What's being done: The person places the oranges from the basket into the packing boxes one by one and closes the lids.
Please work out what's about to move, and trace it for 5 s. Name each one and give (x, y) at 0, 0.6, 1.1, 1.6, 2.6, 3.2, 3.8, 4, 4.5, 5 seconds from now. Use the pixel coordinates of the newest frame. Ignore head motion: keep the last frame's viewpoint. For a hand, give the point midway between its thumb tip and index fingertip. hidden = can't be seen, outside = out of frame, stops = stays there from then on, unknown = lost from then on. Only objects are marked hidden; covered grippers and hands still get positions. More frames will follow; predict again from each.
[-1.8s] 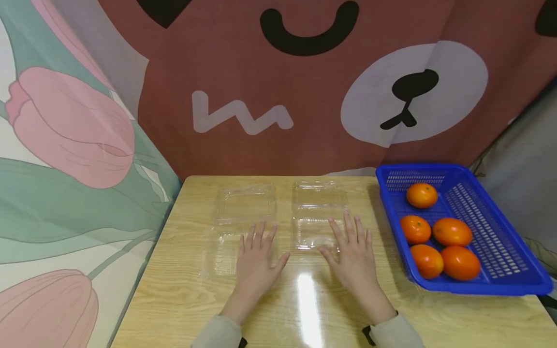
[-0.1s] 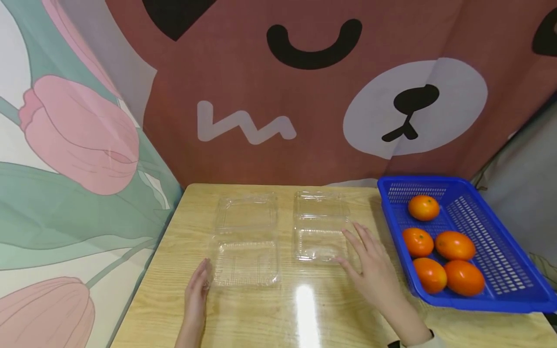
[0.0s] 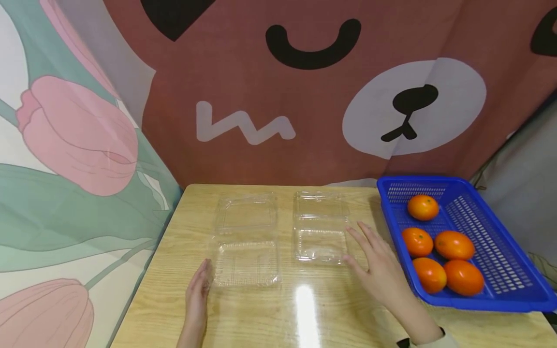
orange: (418, 242) (418, 242) (418, 242) (418, 242) (415, 241) (419, 239) (428, 231) (428, 227) (409, 216) (373, 218)
right hand: (348, 242) (383, 224) (407, 218) (418, 225) (412, 240) (416, 237) (429, 227) (431, 223) (412, 211) (376, 213)

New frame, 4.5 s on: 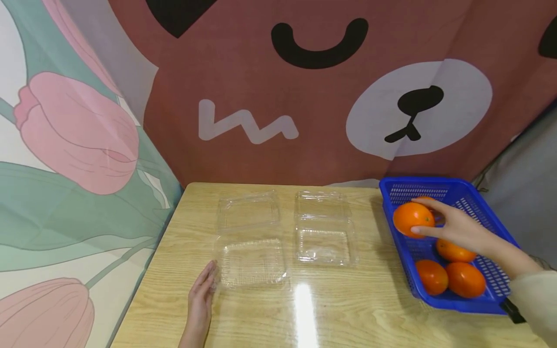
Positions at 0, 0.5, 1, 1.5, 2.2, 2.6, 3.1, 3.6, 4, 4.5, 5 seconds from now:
orange: (413, 219) (378, 221) (343, 225) (316, 233) (283, 239) (273, 241) (265, 249) stops
right hand: (415, 214) (380, 216) (343, 221) (315, 230) (281, 238) (269, 241) (261, 249) (261, 251) (261, 250) (266, 247) (277, 250)

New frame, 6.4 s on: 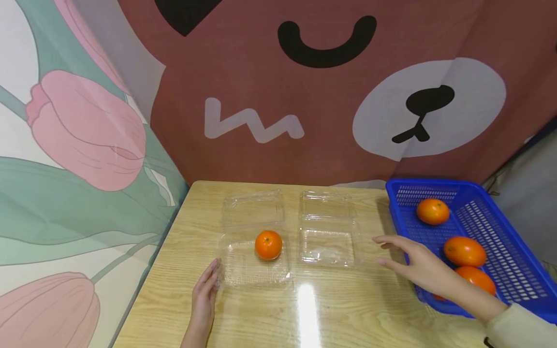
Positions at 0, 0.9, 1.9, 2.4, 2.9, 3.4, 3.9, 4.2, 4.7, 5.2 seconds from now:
orange: (439, 280) (439, 280) (438, 281) (437, 280) (438, 279) (441, 273) (445, 265) (443, 261) (422, 255) (389, 258)
right hand: (379, 249) (430, 256) (434, 268) (430, 274) (430, 276) (436, 269) (444, 260) (442, 258) (419, 252) (387, 255)

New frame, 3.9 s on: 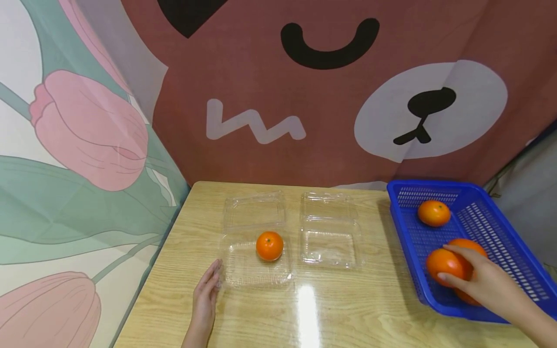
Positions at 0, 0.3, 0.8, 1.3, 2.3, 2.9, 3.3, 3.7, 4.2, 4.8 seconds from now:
orange: (446, 267) (444, 263) (423, 257) (391, 260) (323, 264) (299, 261) (284, 259) (270, 260) (260, 262) (250, 260)
right hand: (445, 262) (444, 260) (421, 254) (388, 257) (322, 262) (296, 259) (281, 255) (267, 258) (255, 260) (244, 260)

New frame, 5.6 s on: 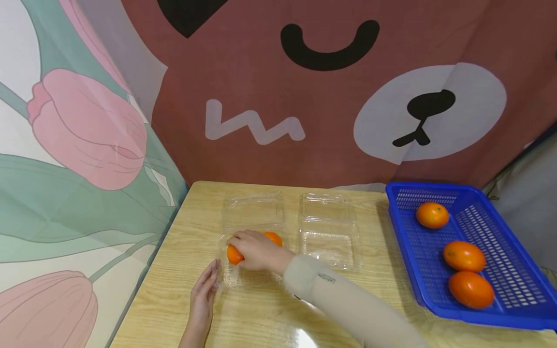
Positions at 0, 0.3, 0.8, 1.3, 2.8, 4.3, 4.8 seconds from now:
right hand: (234, 255) (234, 258) (234, 259) (235, 255) (286, 249) (384, 258) (422, 261)

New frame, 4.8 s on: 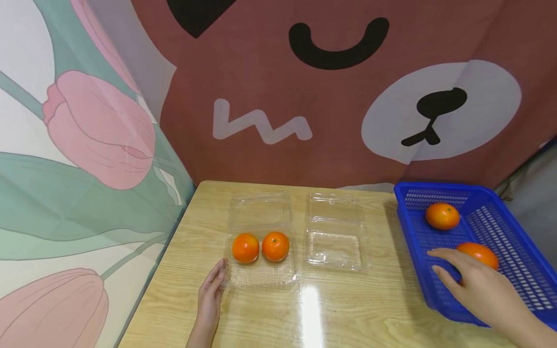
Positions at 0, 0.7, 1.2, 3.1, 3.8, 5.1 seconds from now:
orange: (484, 292) (484, 292) (484, 292) (486, 289) (483, 275) (396, 263)
right hand: (433, 263) (477, 268) (484, 274) (491, 287) (485, 268) (399, 262)

